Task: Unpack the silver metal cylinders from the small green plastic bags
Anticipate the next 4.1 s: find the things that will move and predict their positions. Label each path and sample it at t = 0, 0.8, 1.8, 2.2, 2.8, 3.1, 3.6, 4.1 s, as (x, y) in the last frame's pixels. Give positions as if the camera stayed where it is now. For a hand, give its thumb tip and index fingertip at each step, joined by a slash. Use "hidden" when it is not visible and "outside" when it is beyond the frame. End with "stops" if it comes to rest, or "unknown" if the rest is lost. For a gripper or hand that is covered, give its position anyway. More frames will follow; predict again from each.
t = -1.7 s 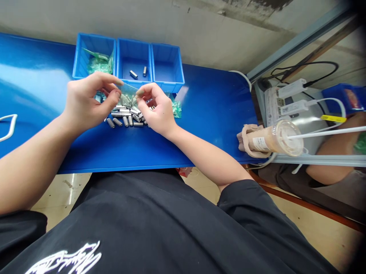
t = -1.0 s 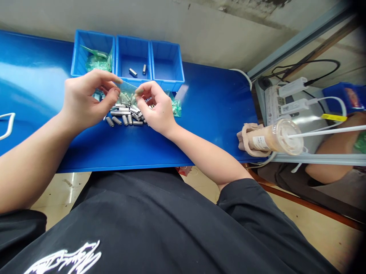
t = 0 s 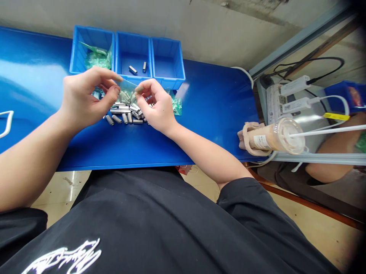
left hand: (116, 89)/(121, 80) (117, 90)/(123, 80) (119, 93)/(123, 83) (119, 93)/(124, 85) stops
right hand: (138, 94)/(135, 93) (136, 95)/(133, 94) (134, 100)/(131, 98) stops

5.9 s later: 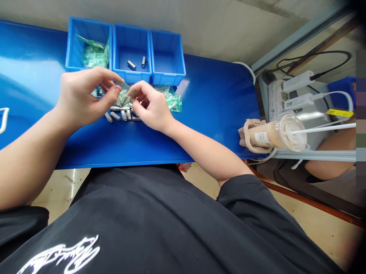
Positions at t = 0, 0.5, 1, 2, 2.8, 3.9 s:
small green plastic bag of metal parts: (124, 94) (124, 94) (127, 88) (130, 63) (139, 59) (133, 63)
left hand: (119, 90)/(123, 83) (118, 90)/(122, 82) (119, 86)/(120, 80) (123, 91)/(124, 76) (120, 87)/(122, 71) (117, 86)/(123, 79)
right hand: (134, 100)/(129, 98) (133, 100)/(128, 97) (135, 84)/(133, 86) (140, 87)/(135, 76) (146, 84)/(139, 63) (126, 110)/(125, 108)

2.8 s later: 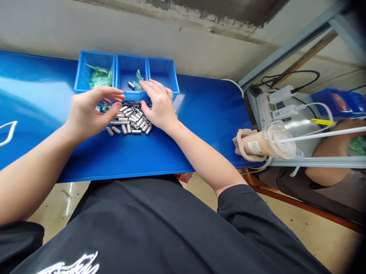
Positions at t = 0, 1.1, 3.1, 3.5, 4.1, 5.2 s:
small green plastic bag of metal parts: (138, 81) (133, 84) (134, 79) (103, 59) (100, 72) (100, 72)
small green plastic bag of silver cylinders: hidden hidden (87, 115) (87, 115) (87, 115) (123, 109)
left hand: (121, 104)/(123, 92) (118, 104)/(124, 98) (129, 73)/(134, 68) (84, 37)/(77, 21) (102, 77)/(102, 78) (128, 108)/(132, 105)
right hand: (145, 100)/(138, 83) (126, 124)/(125, 121) (126, 122)/(124, 122) (127, 122)/(125, 122) (127, 121)/(125, 121) (134, 110)/(131, 113)

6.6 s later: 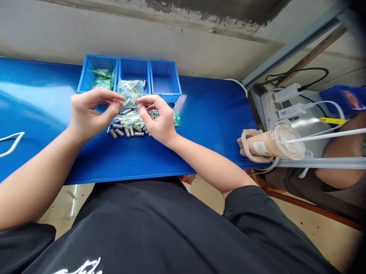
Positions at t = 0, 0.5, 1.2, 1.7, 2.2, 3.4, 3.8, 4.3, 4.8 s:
small green plastic bag of silver cylinders: (131, 92) (131, 97) (132, 102) (130, 98) (128, 100) (130, 111) (133, 113) (129, 111) (129, 111)
left hand: (120, 103)/(123, 99) (127, 108)/(118, 87) (123, 103)/(125, 99) (117, 102)/(124, 100) (119, 105)/(120, 86) (119, 105)/(118, 89) (126, 109)/(126, 109) (121, 106)/(122, 103) (122, 106)/(124, 103)
right hand: (139, 105)/(135, 102) (139, 105)/(143, 96) (139, 103)/(138, 104) (139, 105)/(138, 105) (137, 105)/(137, 102) (140, 101)/(143, 97) (138, 103)/(140, 101) (133, 106)/(133, 106) (132, 107)/(131, 104)

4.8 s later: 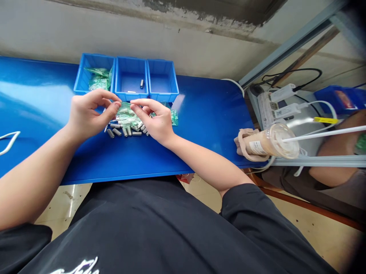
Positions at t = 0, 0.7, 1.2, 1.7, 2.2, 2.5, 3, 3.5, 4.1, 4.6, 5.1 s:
small green plastic bag of silver cylinders: (126, 110) (126, 92) (104, 73) (101, 82) (105, 84) (101, 80) stops
left hand: (120, 105)/(121, 102) (121, 104)/(122, 103) (102, 86)/(102, 82) (90, 91)/(93, 80) (103, 98)/(103, 77) (106, 98)/(109, 82) (108, 91)/(112, 82) (111, 95)/(114, 87) (109, 95)/(110, 90) (111, 96)/(111, 93) (104, 91)/(110, 91)
right hand: (130, 106)/(129, 103) (135, 108)/(129, 108) (135, 110)/(128, 110) (136, 111)/(128, 114) stops

